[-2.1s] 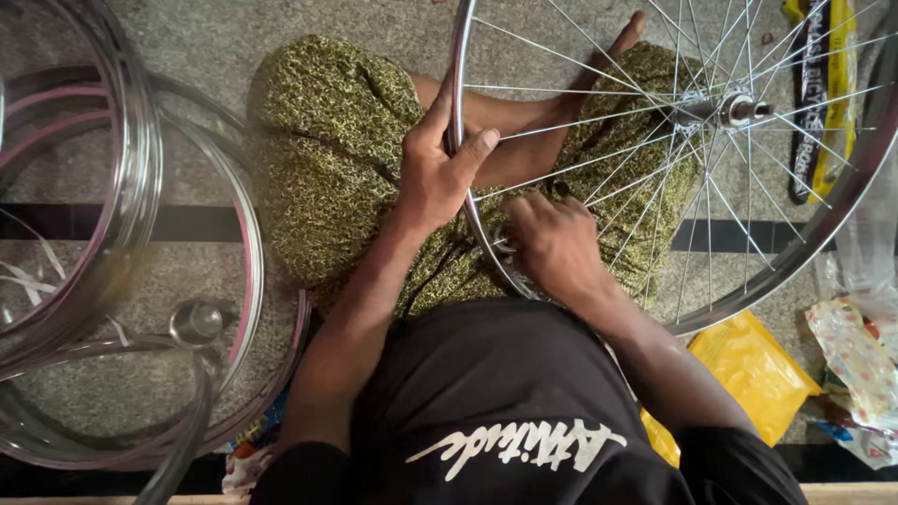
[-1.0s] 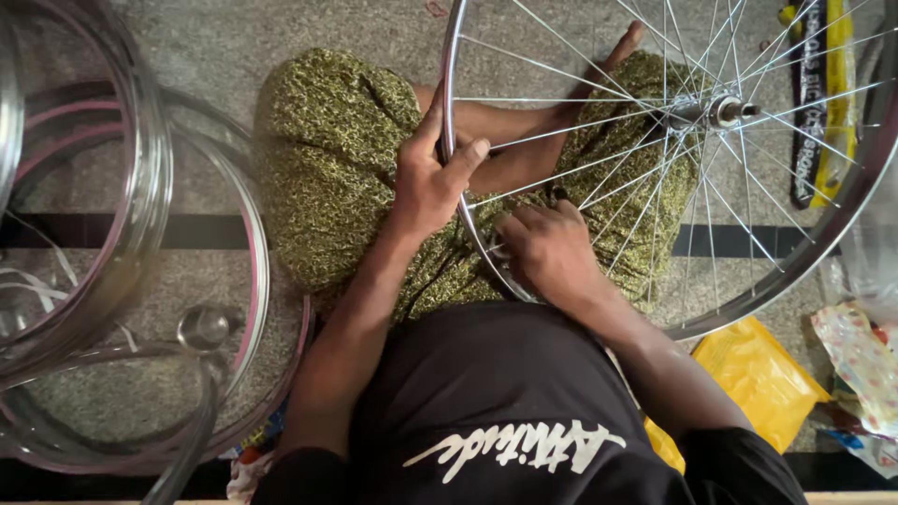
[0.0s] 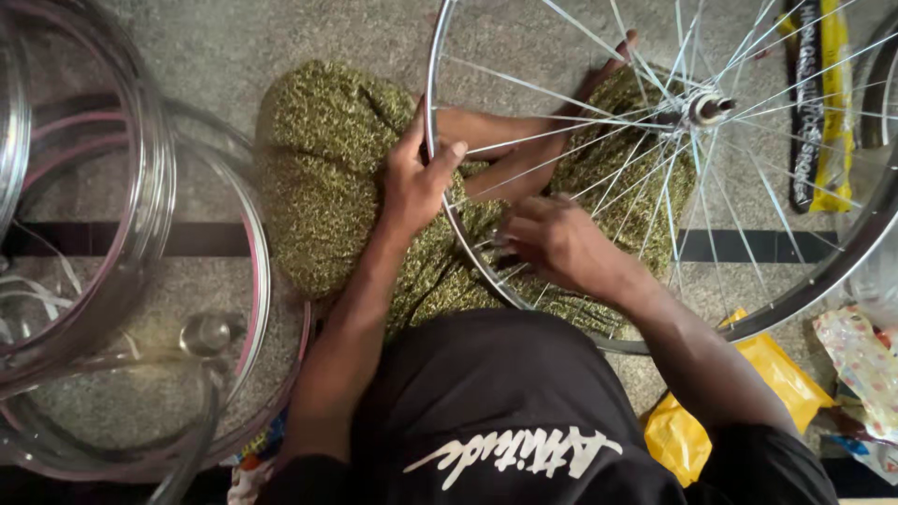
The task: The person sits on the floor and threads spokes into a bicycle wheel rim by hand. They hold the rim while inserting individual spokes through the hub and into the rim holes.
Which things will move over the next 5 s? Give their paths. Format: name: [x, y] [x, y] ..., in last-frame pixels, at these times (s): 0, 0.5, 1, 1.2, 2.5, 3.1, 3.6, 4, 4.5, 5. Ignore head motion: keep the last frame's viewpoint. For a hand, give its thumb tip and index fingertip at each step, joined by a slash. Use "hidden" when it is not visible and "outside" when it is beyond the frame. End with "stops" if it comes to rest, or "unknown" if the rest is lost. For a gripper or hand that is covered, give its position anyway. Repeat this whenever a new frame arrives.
spoked bicycle wheel: [676, 112] [676, 117] [681, 112] [680, 112] [673, 113] [678, 112] [680, 117] [692, 137] [737, 136] [725, 95]
round metal spoke wrench: [502, 248] [491, 253] [495, 245] [490, 252] [504, 247] [506, 250] [507, 258] [496, 269] [529, 257] [525, 264]
left hand: [459, 145]/[424, 89] [465, 151]/[432, 95] [463, 152]/[432, 97] [466, 154]/[434, 96] [472, 154]/[443, 95] [472, 156]/[439, 95] [468, 130]/[433, 63] [474, 117]/[443, 51] [491, 115]/[478, 49] [475, 137]/[461, 98]
right hand: [520, 241]/[508, 232] [501, 249]/[496, 226] [507, 257]/[503, 246] [506, 247]/[500, 234] [512, 244]/[498, 225] [516, 263]/[508, 246] [521, 277]/[518, 263] [508, 265]/[503, 253] [539, 257]/[533, 241] [536, 263]/[528, 251]

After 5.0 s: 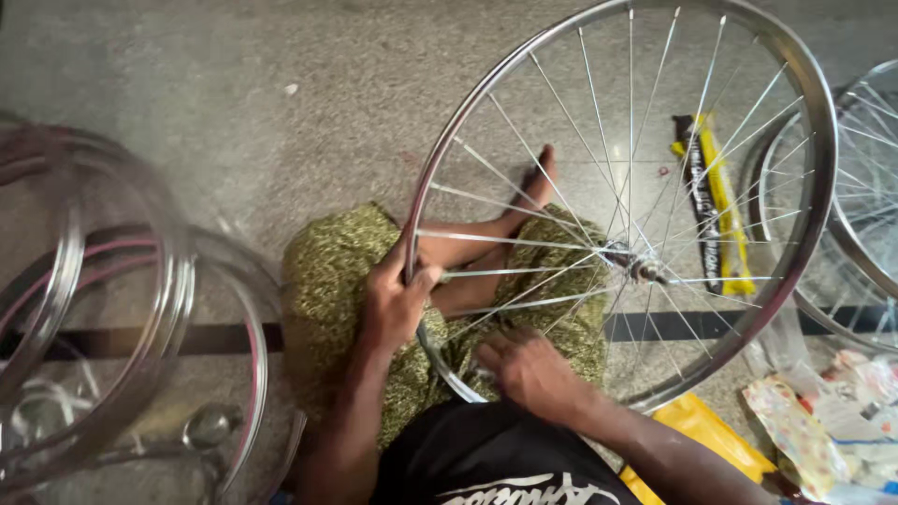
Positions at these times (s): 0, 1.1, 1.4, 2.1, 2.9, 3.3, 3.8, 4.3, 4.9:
spoked bicycle wheel: [620, 236] [608, 254] [609, 244] [600, 255] [589, 264] [595, 260] stops
round metal spoke wrench: [484, 368] [472, 356] [465, 363] [458, 361] [467, 364] [465, 362] [464, 366] [466, 361] [455, 328]
left hand: [433, 265]/[422, 236] [433, 246]/[429, 222] [432, 245]/[427, 224] [433, 244]/[432, 218] [453, 240]/[433, 184] [444, 243]/[426, 192] [435, 246]/[429, 230] [442, 247]/[422, 197] [433, 258]/[412, 211]
right hand: [494, 367]/[486, 356] [479, 363]/[478, 346] [480, 374]/[469, 357] [473, 356]/[456, 341] [477, 381]/[461, 343] [475, 377]/[466, 363] [481, 365]/[475, 356] [463, 368]/[478, 359] [465, 340]/[466, 330]

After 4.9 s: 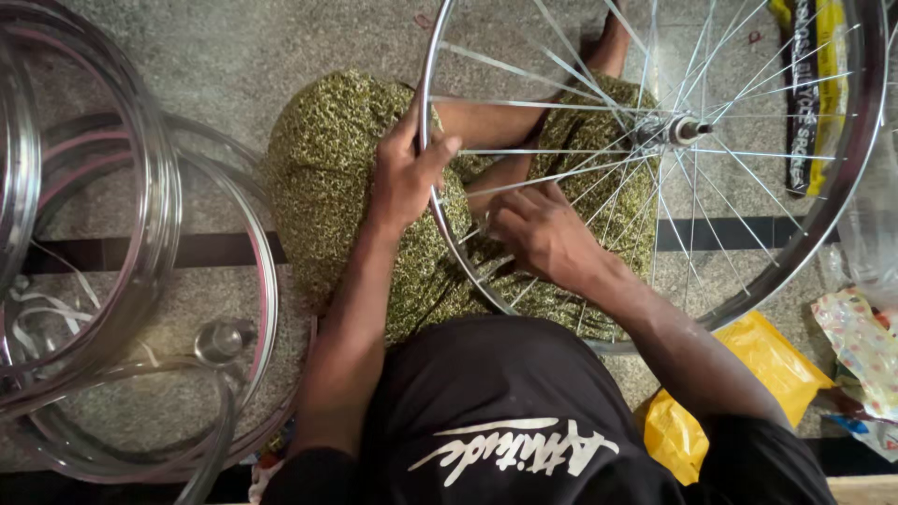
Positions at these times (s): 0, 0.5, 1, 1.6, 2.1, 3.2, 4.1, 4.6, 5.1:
round metal spoke wrench: [484, 224] [476, 258] [484, 258] [483, 258] [482, 259] [484, 247] [483, 255] stops
left hand: [457, 141]/[428, 80] [444, 137]/[417, 79] [450, 143]/[434, 90] [447, 145]/[437, 102] [451, 139]/[440, 97] [451, 142]/[446, 116] [449, 142]/[429, 92] [450, 145]/[433, 93] [454, 145]/[437, 92]
right hand: [495, 238]/[497, 226] [481, 261]/[477, 247] [490, 246]/[483, 233] [498, 261]/[483, 258] [489, 245]/[490, 242] [499, 249]/[499, 246] [498, 268]/[489, 250] [498, 259]/[488, 238] [487, 256]/[480, 238]

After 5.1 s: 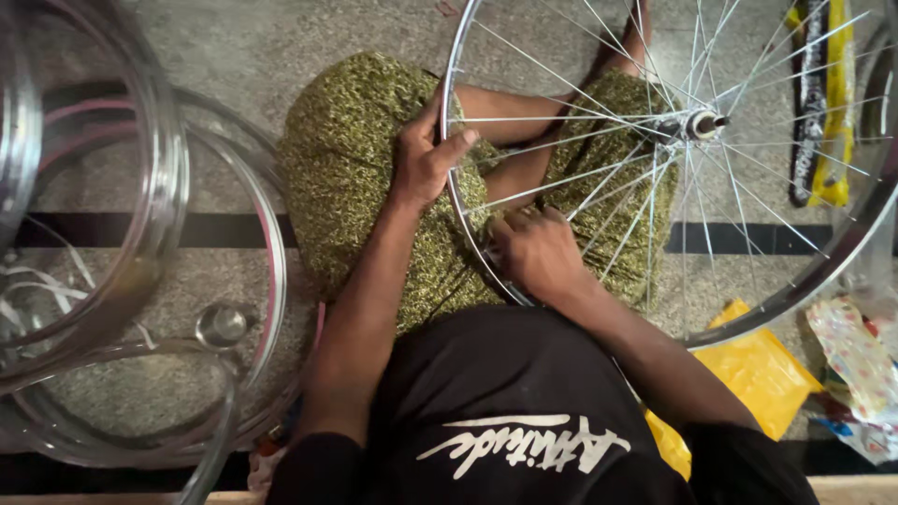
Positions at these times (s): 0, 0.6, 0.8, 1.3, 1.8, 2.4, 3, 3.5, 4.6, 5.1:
round metal spoke wrench: [492, 252] [500, 246] [501, 255] [522, 249] [505, 248] [492, 243] [500, 254] [501, 254] [499, 256] [502, 265]
left hand: [474, 134]/[458, 77] [472, 134]/[460, 83] [471, 138]/[462, 91] [469, 138]/[460, 93] [476, 137]/[456, 77] [468, 114]/[441, 51] [466, 109]/[448, 51] [458, 101]/[447, 57] [465, 108]/[452, 58] [464, 116]/[447, 59]
right hand: [500, 249]/[495, 230] [515, 270]/[507, 249] [515, 256]/[496, 229] [519, 260]/[522, 241] [503, 260]/[513, 246] [497, 242]/[494, 229] [503, 253]/[506, 242] [508, 263]/[501, 253] [515, 253]/[499, 227] [514, 270]/[508, 245]

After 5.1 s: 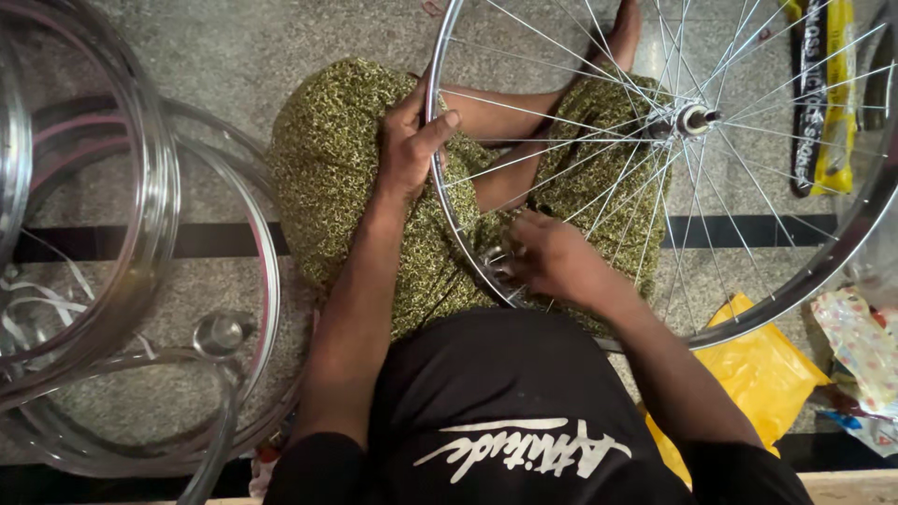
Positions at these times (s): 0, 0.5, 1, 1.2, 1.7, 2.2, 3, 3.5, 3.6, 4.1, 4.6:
round metal spoke wrench: [497, 264] [495, 262] [500, 261] [513, 231] [489, 246] [487, 247] [488, 254] [489, 252] [491, 252] [490, 255] [482, 220]
left hand: [455, 115]/[437, 58] [455, 120]/[438, 62] [459, 118]/[444, 65] [459, 118]/[450, 74] [465, 120]/[442, 62] [460, 119]/[440, 60] [463, 124]/[442, 60] [459, 123]/[455, 93] [458, 123]/[448, 74] [460, 128]/[449, 74] [460, 124]/[431, 53]
right hand: [510, 269]/[503, 244] [505, 268]/[494, 243] [513, 281]/[503, 257] [524, 252]/[521, 233] [498, 261]/[497, 246] [509, 276]/[494, 252] [503, 250]/[490, 229] [505, 248]/[490, 228] [516, 266]/[493, 231] [512, 269]/[492, 238] [492, 219]/[486, 204]

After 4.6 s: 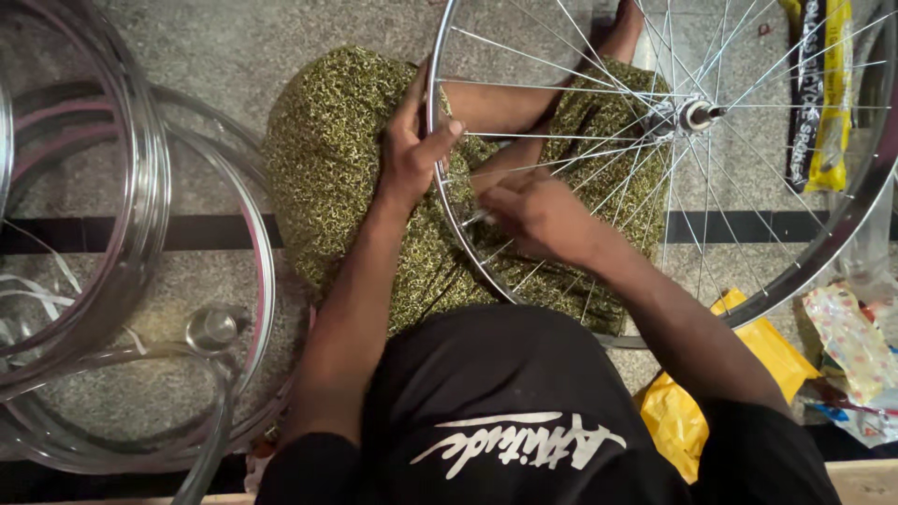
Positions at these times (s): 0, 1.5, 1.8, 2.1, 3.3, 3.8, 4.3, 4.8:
round metal spoke wrench: [480, 217] [482, 246] [481, 248] [482, 246] [504, 239] [488, 254] [495, 257] [487, 252]
right hand: [490, 216]/[484, 201] [500, 245]/[484, 225] [495, 241]/[485, 219] [488, 231]/[486, 223] [513, 252]/[514, 242] [503, 270]/[493, 256] [501, 251]/[491, 228] [502, 255]/[486, 229]

